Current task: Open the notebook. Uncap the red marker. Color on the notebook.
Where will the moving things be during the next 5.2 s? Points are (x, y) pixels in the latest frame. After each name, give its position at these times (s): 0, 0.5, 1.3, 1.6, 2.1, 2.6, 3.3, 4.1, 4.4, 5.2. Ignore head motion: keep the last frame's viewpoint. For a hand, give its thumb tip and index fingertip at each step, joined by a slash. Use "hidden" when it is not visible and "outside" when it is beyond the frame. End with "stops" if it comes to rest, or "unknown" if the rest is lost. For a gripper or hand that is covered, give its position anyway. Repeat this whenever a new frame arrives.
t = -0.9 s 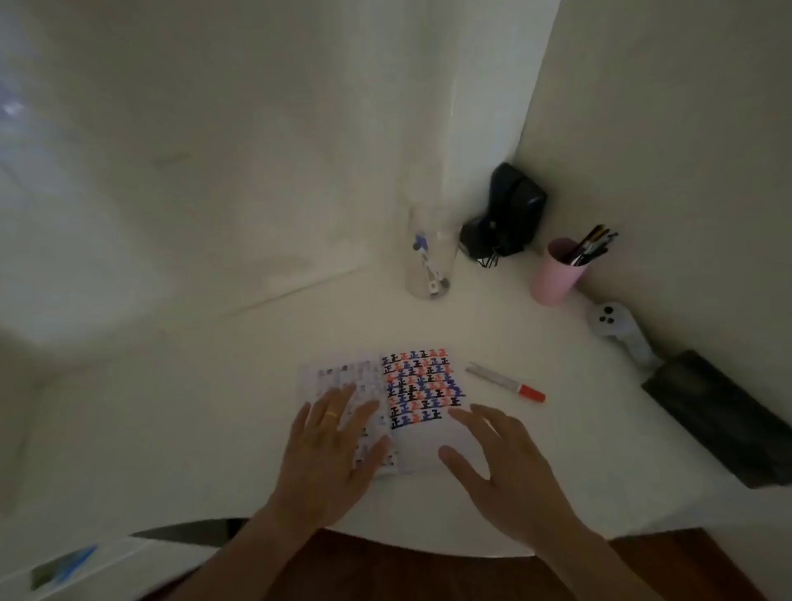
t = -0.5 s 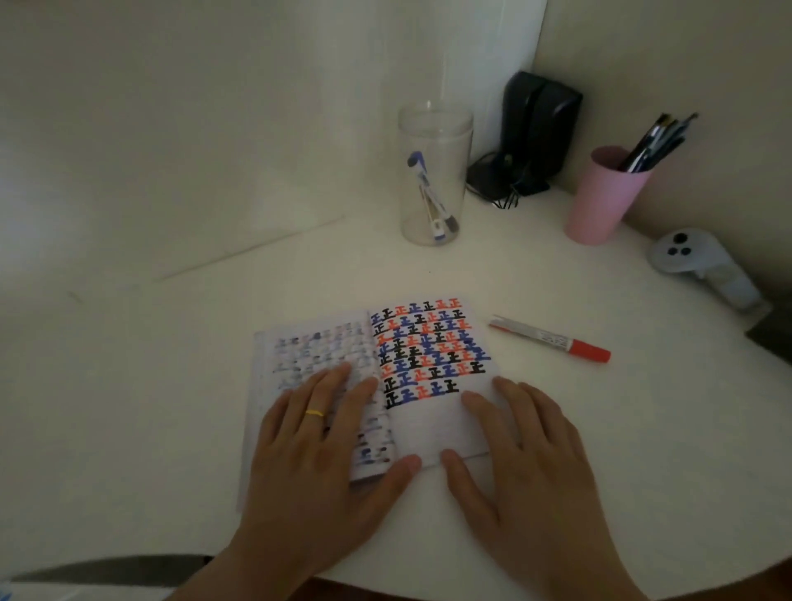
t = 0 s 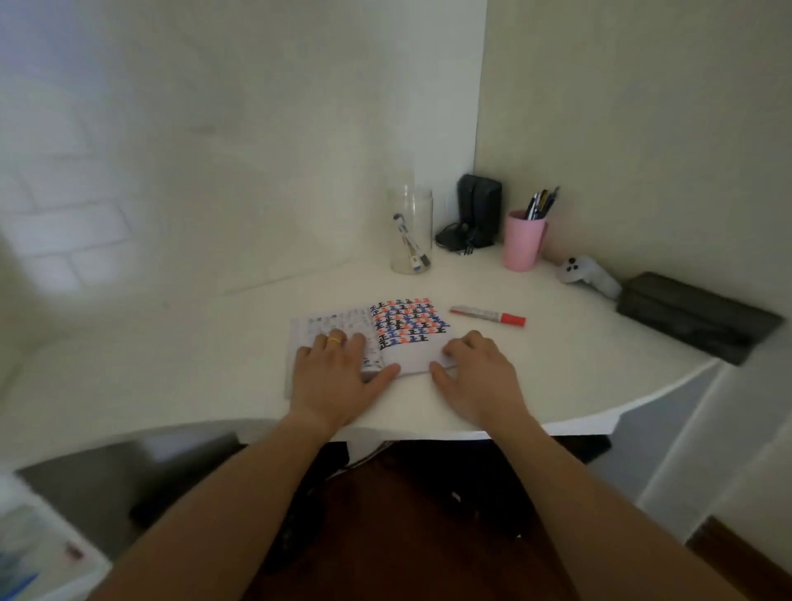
red marker with white barrel: (488, 315) (488, 315) (422, 266) (424, 289) (435, 277) (439, 278) (459, 281) (471, 317) stops
red marker cap: (514, 320) (514, 320) (429, 306) (398, 302) (410, 287) (416, 288) (385, 286) (397, 323) stops
left hand: (393, 368)/(358, 355) (392, 352)/(396, 350) (403, 309)/(403, 301) (404, 302)/(395, 299) (404, 282)/(407, 284) (413, 303)/(396, 301) (387, 281)/(383, 286) (402, 325)/(400, 316) stops
right hand: (435, 365)/(449, 357) (440, 360)/(448, 351) (430, 280)/(419, 260) (411, 288)/(414, 288) (423, 271)/(416, 287) (424, 269)/(419, 286) (443, 275)/(439, 277) (440, 324)/(440, 324) stops

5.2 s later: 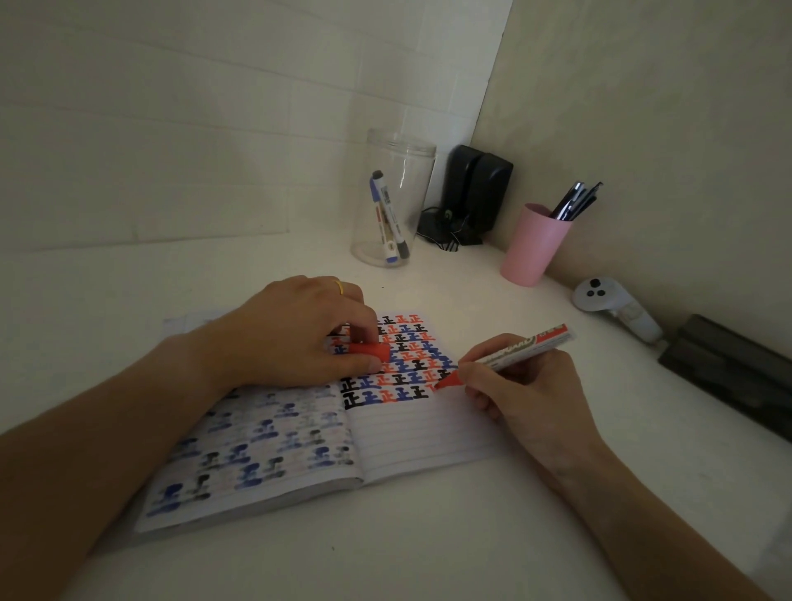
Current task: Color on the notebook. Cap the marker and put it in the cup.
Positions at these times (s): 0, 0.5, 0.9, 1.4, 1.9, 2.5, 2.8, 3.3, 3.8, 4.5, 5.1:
red marker with white barrel: (500, 359) (492, 364) (508, 354) (481, 281) (442, 288) (418, 290) (418, 288) (432, 292) (431, 260) (408, 170) (398, 212)
red marker cap: (370, 352) (370, 352) (369, 351) (370, 348) (355, 287) (371, 271) (369, 267) (475, 257) (469, 239) (417, 130) (392, 180)
left hand: (389, 363)/(380, 344) (389, 363)/(380, 345) (391, 363)/(379, 346) (393, 350)/(385, 332) (357, 294)/(364, 272) (364, 269)/(376, 263) (366, 259)/(378, 260) (361, 247)/(361, 195) (308, 252)/(289, 243) (310, 251)/(293, 240) (335, 268)/(308, 262)
right hand: (460, 370)/(460, 371) (454, 379)/(452, 381) (468, 363)/(469, 367) (479, 264)/(463, 263) (447, 285)/(439, 278) (439, 287)/(421, 277) (436, 292)/(420, 274) (429, 288)/(433, 256) (437, 254)/(453, 227) (419, 124)/(415, 143) (436, 244)/(443, 227)

